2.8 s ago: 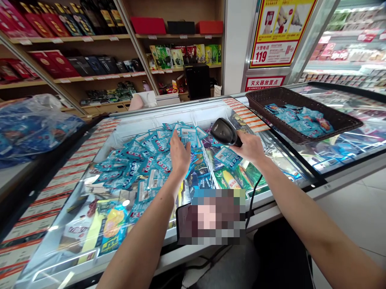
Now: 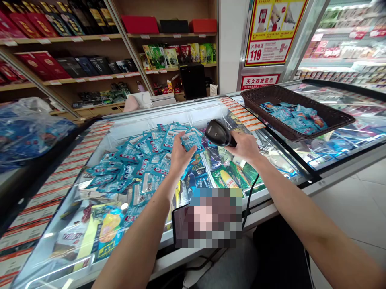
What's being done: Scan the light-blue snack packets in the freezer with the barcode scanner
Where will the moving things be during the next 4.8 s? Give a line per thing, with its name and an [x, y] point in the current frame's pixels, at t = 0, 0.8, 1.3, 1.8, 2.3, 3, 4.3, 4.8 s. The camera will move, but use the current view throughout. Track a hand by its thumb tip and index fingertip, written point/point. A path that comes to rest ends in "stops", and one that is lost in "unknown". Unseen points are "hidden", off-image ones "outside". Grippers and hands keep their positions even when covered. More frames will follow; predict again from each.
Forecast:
black handheld barcode scanner: [220, 133] [212, 144] [211, 145] [211, 145] [221, 130] [224, 129] [221, 130] [218, 133]
light-blue snack packet: [192, 140] [193, 137] [193, 137] [193, 137] [192, 140] [190, 140] [200, 137] [199, 138]
left hand: [198, 146]/[184, 133] [194, 145]/[191, 138] [194, 145]/[189, 136] [194, 145]/[189, 136] [194, 147]/[195, 135] [200, 151]/[206, 146] [202, 147]/[194, 136] [198, 146]/[194, 139]
right hand: [226, 145]/[229, 138] [221, 152]/[222, 144] [220, 153]/[220, 145] [220, 154]/[221, 145] [228, 142]/[232, 135] [229, 140]/[234, 134] [228, 141]/[232, 136] [225, 144]/[228, 137]

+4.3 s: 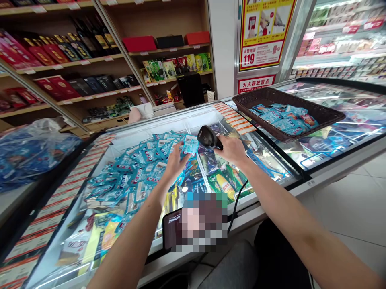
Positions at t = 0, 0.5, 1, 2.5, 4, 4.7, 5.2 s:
black handheld barcode scanner: [208, 137] [206, 141] [201, 148] [202, 148] [195, 156] [191, 170] [191, 170]
left hand: [191, 155]/[184, 145] [187, 154]/[185, 147] [187, 154]/[184, 145] [187, 154]/[185, 145] [173, 158]/[155, 136] [150, 188]/[111, 153] [146, 199]/[128, 163]
right hand: [215, 147]/[219, 142] [212, 151]/[216, 143] [210, 157]/[211, 149] [210, 157]/[211, 149] [203, 157]/[201, 142] [190, 173]/[174, 134] [195, 182]/[176, 150]

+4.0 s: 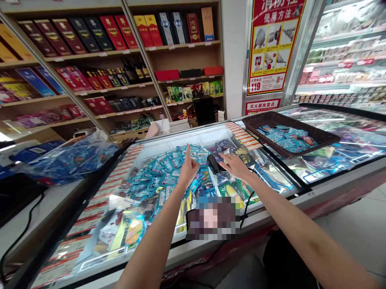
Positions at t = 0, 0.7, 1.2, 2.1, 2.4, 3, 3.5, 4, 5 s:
left hand: [198, 164]/[188, 147] [192, 179]/[177, 154] [184, 189]/[176, 163] [202, 223]/[195, 202] [205, 223]/[195, 201] [198, 223]/[195, 203] [194, 227]/[191, 202] [191, 226]/[188, 203] [192, 229]/[190, 204]
right hand: [221, 164]/[219, 153] [216, 172]/[213, 145] [218, 181]/[208, 156] [230, 200]/[230, 187] [231, 199]/[230, 187] [231, 198]/[226, 190] [229, 200]/[224, 193] [228, 202]/[222, 192] [228, 212]/[221, 192]

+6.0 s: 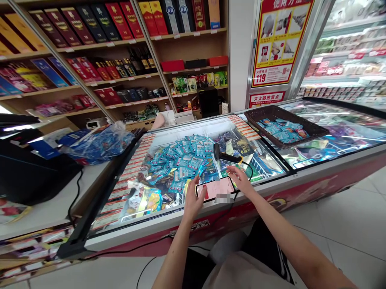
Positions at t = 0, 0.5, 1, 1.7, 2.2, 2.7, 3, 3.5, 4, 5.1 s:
black handheld barcode scanner: [221, 154] [221, 154] [221, 154] [221, 154] [221, 154] [221, 154] [221, 154] [218, 153] [203, 152] [197, 147]
left hand: [205, 189]/[199, 177] [185, 191]/[185, 185] [188, 178]/[186, 173] [184, 175]/[183, 180] [190, 174]/[189, 186] [197, 156]/[205, 177] [205, 154]/[210, 172] [205, 156]/[215, 169] [210, 152]/[212, 154] [194, 155]/[194, 150]
right hand: [231, 175]/[228, 169] [228, 175]/[225, 171] [196, 176]/[193, 166] [199, 161]/[205, 167] [232, 164]/[234, 179] [232, 152]/[233, 177] [227, 151]/[227, 169] [221, 158]/[227, 156] [206, 171]/[209, 161] [222, 147]/[224, 143]

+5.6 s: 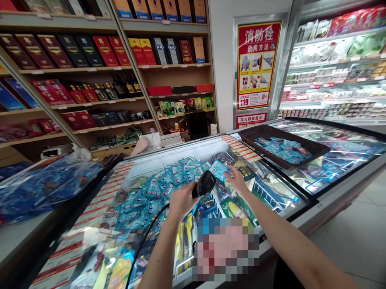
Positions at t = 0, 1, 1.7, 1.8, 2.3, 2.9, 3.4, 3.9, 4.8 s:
black handheld barcode scanner: [204, 184] [207, 185] [208, 185] [208, 184] [194, 179] [197, 181] [194, 181] [194, 182] [201, 187]
light-blue snack packet: [220, 170] [219, 175] [220, 175] [221, 174] [233, 172] stops
light-blue snack packet: hidden hidden hidden hidden hidden [207, 182] [207, 182] [207, 181] [215, 171]
left hand: [198, 194]/[198, 188] [200, 195]/[199, 190] [201, 195]/[199, 190] [200, 194]/[199, 189] [188, 191]/[188, 183] [190, 192]/[190, 185] [188, 192]/[187, 184] [187, 192]/[187, 184] [192, 196]/[194, 188]
right hand: [225, 173]/[225, 168] [226, 174]/[225, 168] [227, 174]/[226, 168] [228, 173]/[227, 167] [239, 171]/[241, 166] [206, 187]/[213, 179] [202, 190]/[211, 181] [204, 190]/[212, 180] [223, 172]/[219, 165]

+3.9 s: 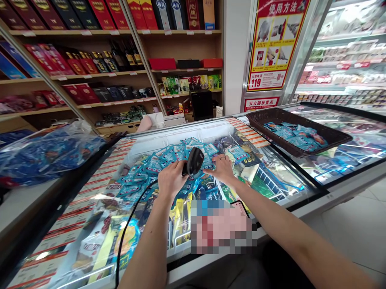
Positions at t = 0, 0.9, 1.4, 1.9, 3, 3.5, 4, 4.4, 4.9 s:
black handheld barcode scanner: [194, 162] [201, 167] [201, 168] [201, 168] [201, 168] [200, 167] [200, 167] [201, 167] [193, 162]
light-blue snack packet: [208, 162] [217, 152] [217, 154] [217, 154] [223, 153] [231, 154] [233, 152] stops
left hand: [186, 171]/[187, 164] [191, 176]/[194, 168] [192, 176]/[194, 169] [192, 176]/[194, 169] [192, 177]/[194, 168] [191, 175]/[193, 167] [191, 176]/[193, 168] [192, 176]/[193, 168] [187, 171]/[186, 164]
right hand: [204, 170]/[213, 162] [225, 154]/[222, 147] [225, 155]/[221, 148] [225, 155]/[221, 148] [231, 153]/[229, 146] [234, 154]/[236, 148] [235, 152]/[239, 145] [223, 155]/[220, 147] [210, 167]/[209, 163]

